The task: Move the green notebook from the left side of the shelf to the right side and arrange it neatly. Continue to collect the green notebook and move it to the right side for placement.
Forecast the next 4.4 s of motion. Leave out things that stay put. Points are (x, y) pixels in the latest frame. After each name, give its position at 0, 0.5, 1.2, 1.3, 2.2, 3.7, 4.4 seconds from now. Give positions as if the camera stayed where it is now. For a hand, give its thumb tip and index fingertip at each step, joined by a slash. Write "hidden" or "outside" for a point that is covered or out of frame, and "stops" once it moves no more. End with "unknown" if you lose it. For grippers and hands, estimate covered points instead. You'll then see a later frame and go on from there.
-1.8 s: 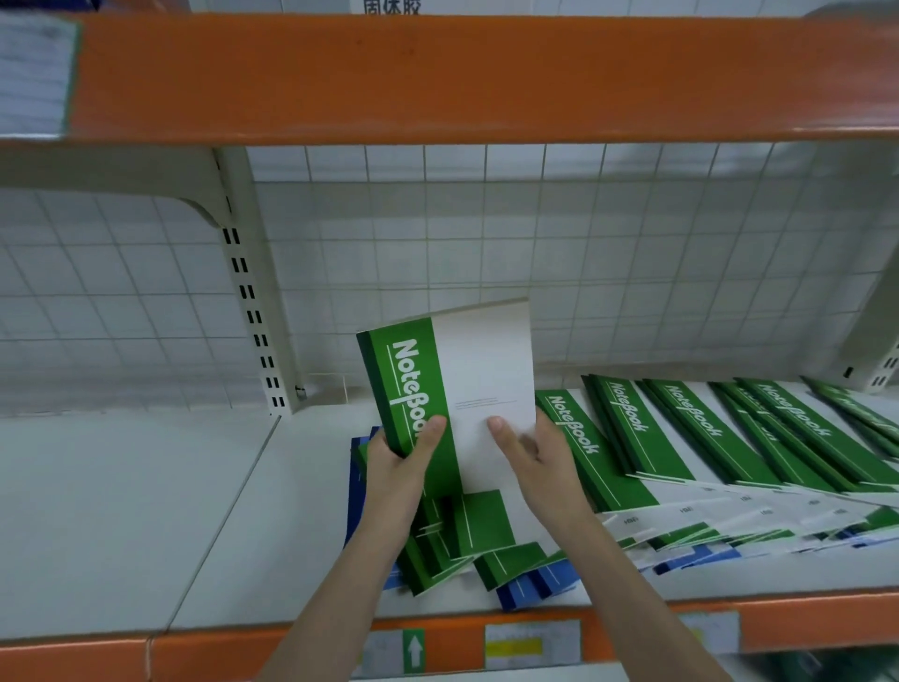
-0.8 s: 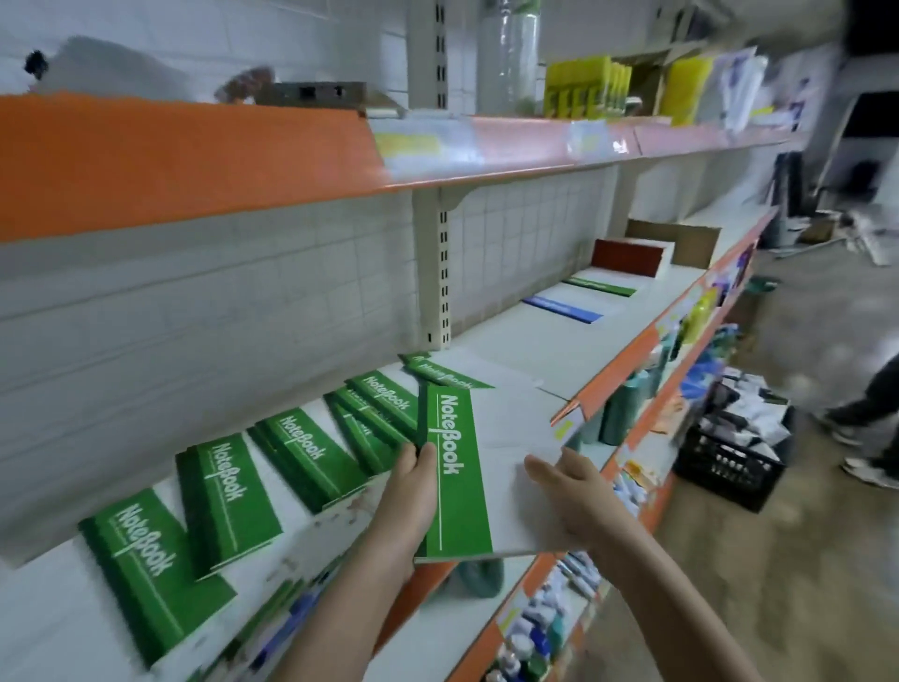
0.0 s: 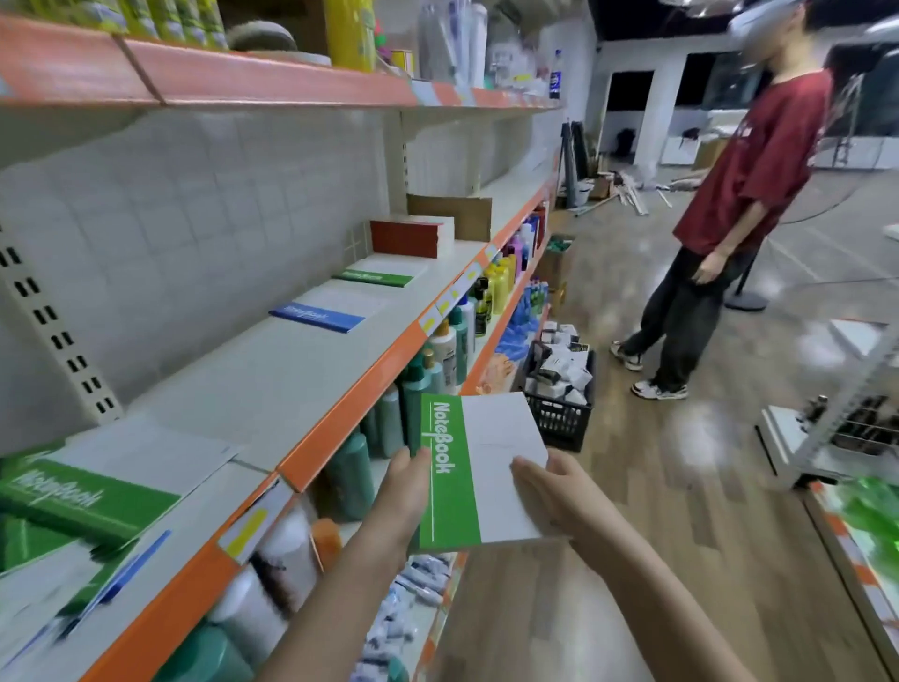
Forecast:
first bunch of green notebooks: (482, 470) (500, 337) (448, 273) (440, 268) (390, 261) stops
left hand: (423, 448)/(437, 456) (462, 321)/(470, 325) (418, 267)/(418, 270) (410, 264)/(405, 270) (359, 271)/(373, 271) (416, 282)/(376, 263) (409, 282)/(375, 266)
right hand: (514, 459)/(505, 461) (520, 327)/(521, 337) (462, 261)/(472, 269) (452, 254)/(464, 260) (392, 253)/(407, 252) (418, 277)/(383, 245) (417, 275)/(383, 248)

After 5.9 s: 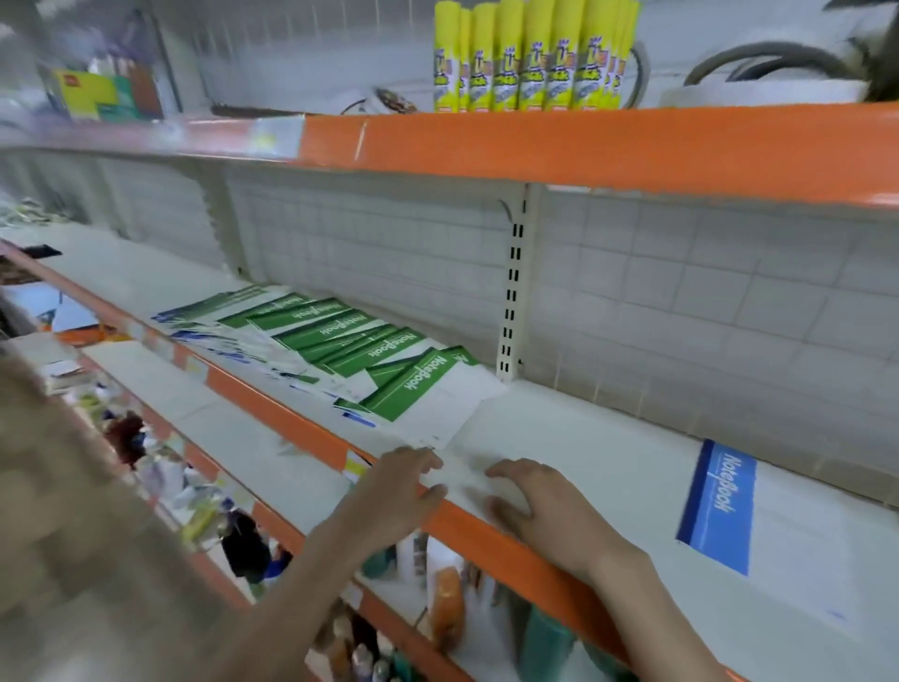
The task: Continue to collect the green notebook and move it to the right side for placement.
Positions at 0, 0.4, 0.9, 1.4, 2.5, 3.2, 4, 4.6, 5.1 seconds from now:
second bunch of green notebooks: (435, 395) (435, 395) (435, 395) (437, 398) (443, 392) (450, 389) (455, 390) (418, 359) (425, 365)
left hand: (447, 480)/(446, 456) (361, 447)/(359, 419) (372, 382)/(371, 360) (425, 395)/(410, 370) (422, 376)/(432, 335) (408, 356)/(414, 350) (403, 365)/(419, 356) (362, 338)/(378, 333) (356, 359)/(375, 346)
right hand: (487, 493)/(479, 462) (408, 460)/(406, 431) (403, 391)/(405, 363) (432, 396)/(446, 376) (448, 396)/(492, 384) (472, 390)/(480, 390) (476, 396)/(479, 393) (431, 360)/(439, 351) (434, 365)/(446, 357)

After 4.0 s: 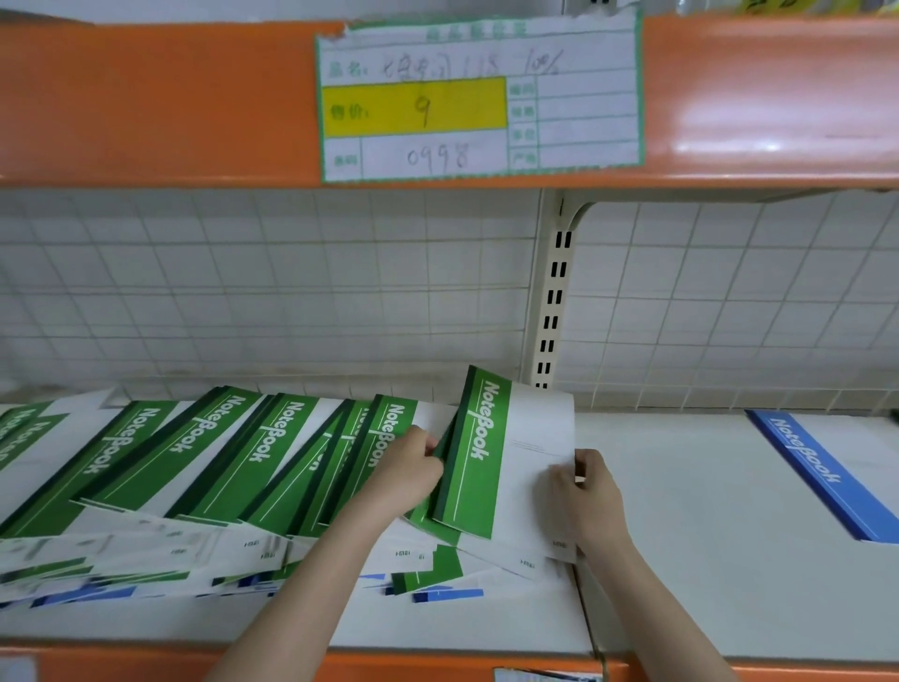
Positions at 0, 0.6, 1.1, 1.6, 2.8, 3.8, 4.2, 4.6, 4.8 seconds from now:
second bunch of green notebooks: (508, 464) (445, 443) (456, 447) (456, 444) (440, 458) (410, 421) (438, 475) (508, 501) (579, 525)
left hand: (432, 461)/(437, 436) (354, 448)/(370, 428) (353, 484)/(365, 448) (374, 430)/(373, 413) (403, 451)/(378, 419) (401, 433)/(383, 416) (380, 435)/(376, 432) (445, 459)/(455, 428) (523, 471)/(535, 445)
right hand: (559, 465)/(560, 460) (482, 441)/(482, 424) (490, 447)/(490, 427) (486, 446)/(492, 430) (482, 437)/(480, 425) (429, 421)/(421, 424) (491, 454)/(483, 461) (568, 488)/(553, 487) (640, 523)/(628, 523)

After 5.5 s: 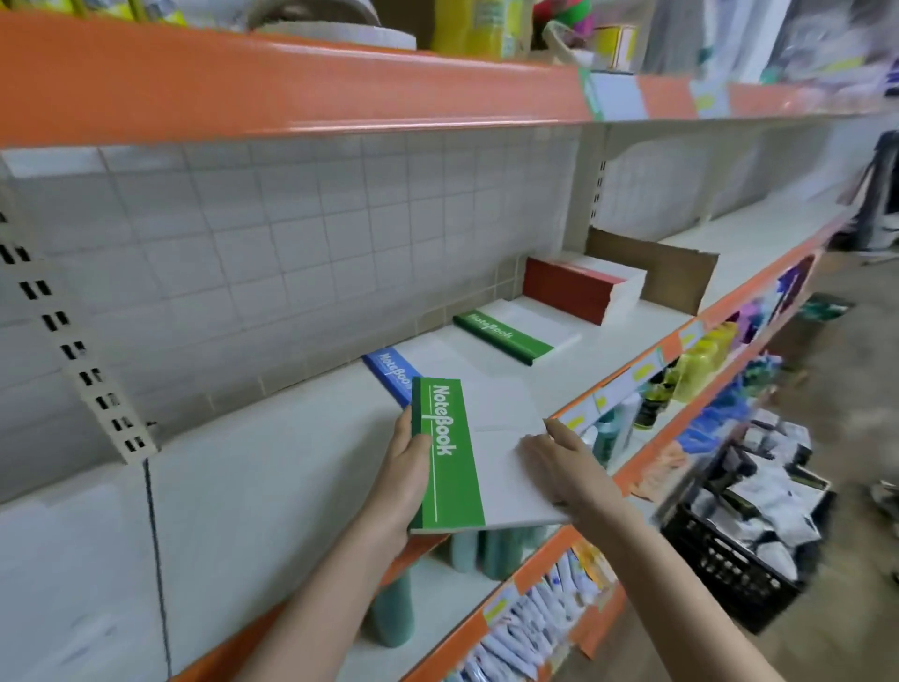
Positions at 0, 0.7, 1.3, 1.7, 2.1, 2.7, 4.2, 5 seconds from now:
second bunch of green notebooks: (482, 453) (615, 378) (587, 319) (557, 317) (548, 310) stops
left hand: (430, 437)/(438, 398) (563, 367)/(562, 340) (540, 322)/(542, 297) (516, 327)/(511, 312) (511, 328)/(513, 325) (505, 327)/(507, 326) (547, 359)/(507, 342) (546, 360)/(504, 345)
right hand: (527, 441)/(515, 439) (640, 368)/(628, 366) (599, 315)/(589, 311) (565, 311)/(554, 311) (547, 308)/(543, 313) (533, 310)/(548, 312) (560, 350)/(531, 292) (559, 352)/(530, 296)

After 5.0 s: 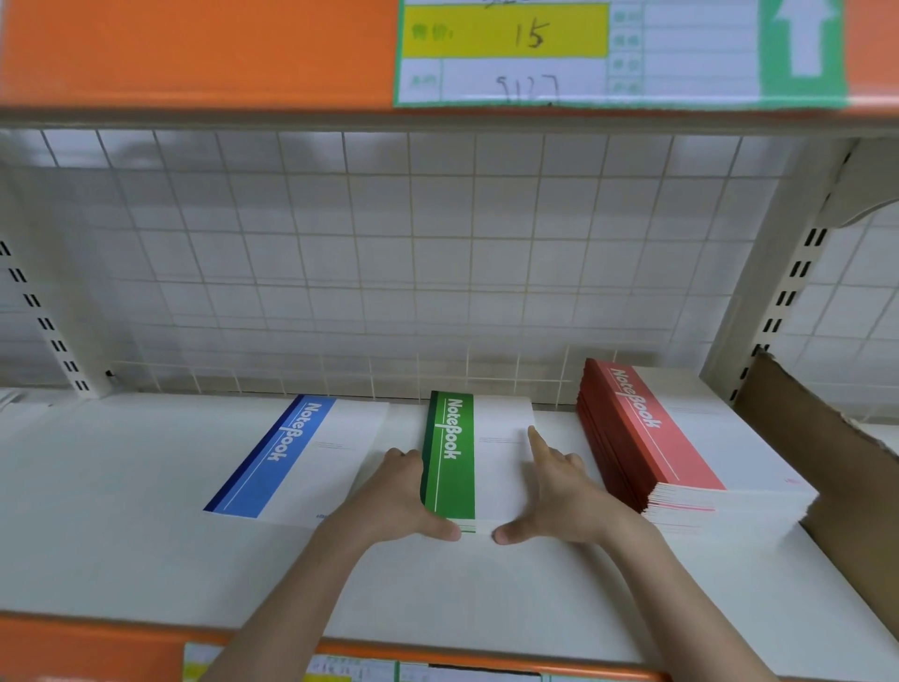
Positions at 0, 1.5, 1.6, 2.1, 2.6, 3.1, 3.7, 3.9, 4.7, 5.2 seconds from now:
second bunch of green notebooks: (482, 458) (442, 457) (442, 457) hidden hidden hidden hidden hidden hidden hidden
left hand: (463, 536)/(439, 471) (88, 475)/(100, 451) (20, 484)/(35, 457) outside outside outside outside outside outside outside
right hand: (488, 536)/(534, 420) (109, 479)/(126, 436) (49, 488)/(71, 443) outside outside outside outside outside outside outside

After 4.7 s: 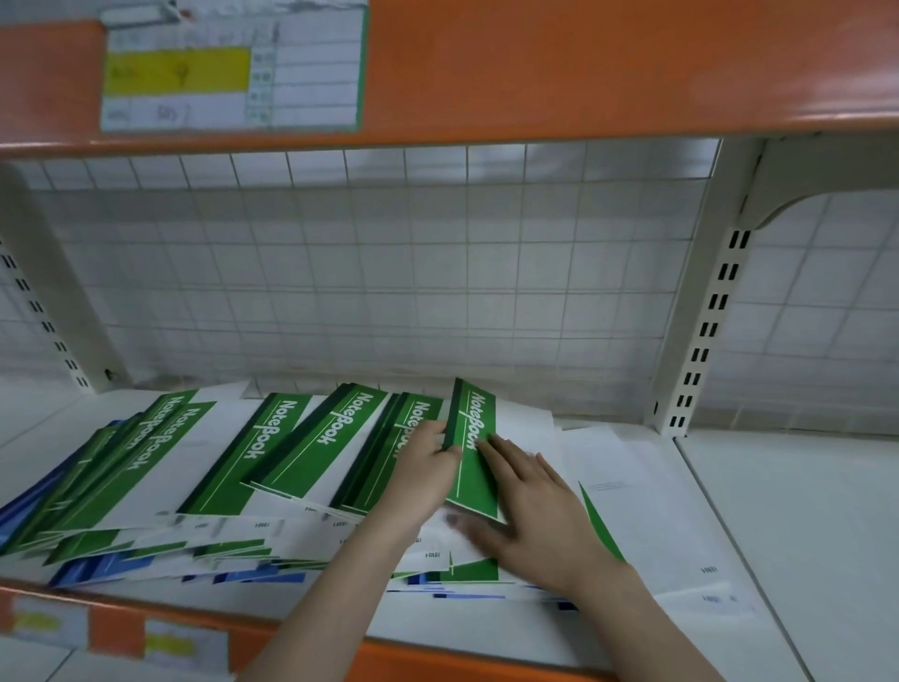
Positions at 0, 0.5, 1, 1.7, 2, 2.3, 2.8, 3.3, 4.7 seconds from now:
third bunch of green notebooks: (506, 457) (508, 458) (510, 456) (508, 454) (506, 460) (499, 466) (470, 475) (472, 482) (510, 449)
left hand: (458, 440)/(464, 423) (436, 480)/(369, 430) (448, 473)/(417, 444) (459, 477)/(412, 444) (462, 479)/(438, 456) (445, 417)/(456, 448) (427, 453)/(427, 433) (425, 463)/(420, 444) (457, 448)/(466, 448)
right hand: (452, 514)/(478, 427) (477, 497)/(477, 434) (488, 488)/(483, 428) (484, 490)/(481, 427) (478, 494)/(480, 432) (472, 505)/(470, 440) (551, 483)/(577, 494) (568, 468)/(566, 477) (649, 455)/(637, 457)

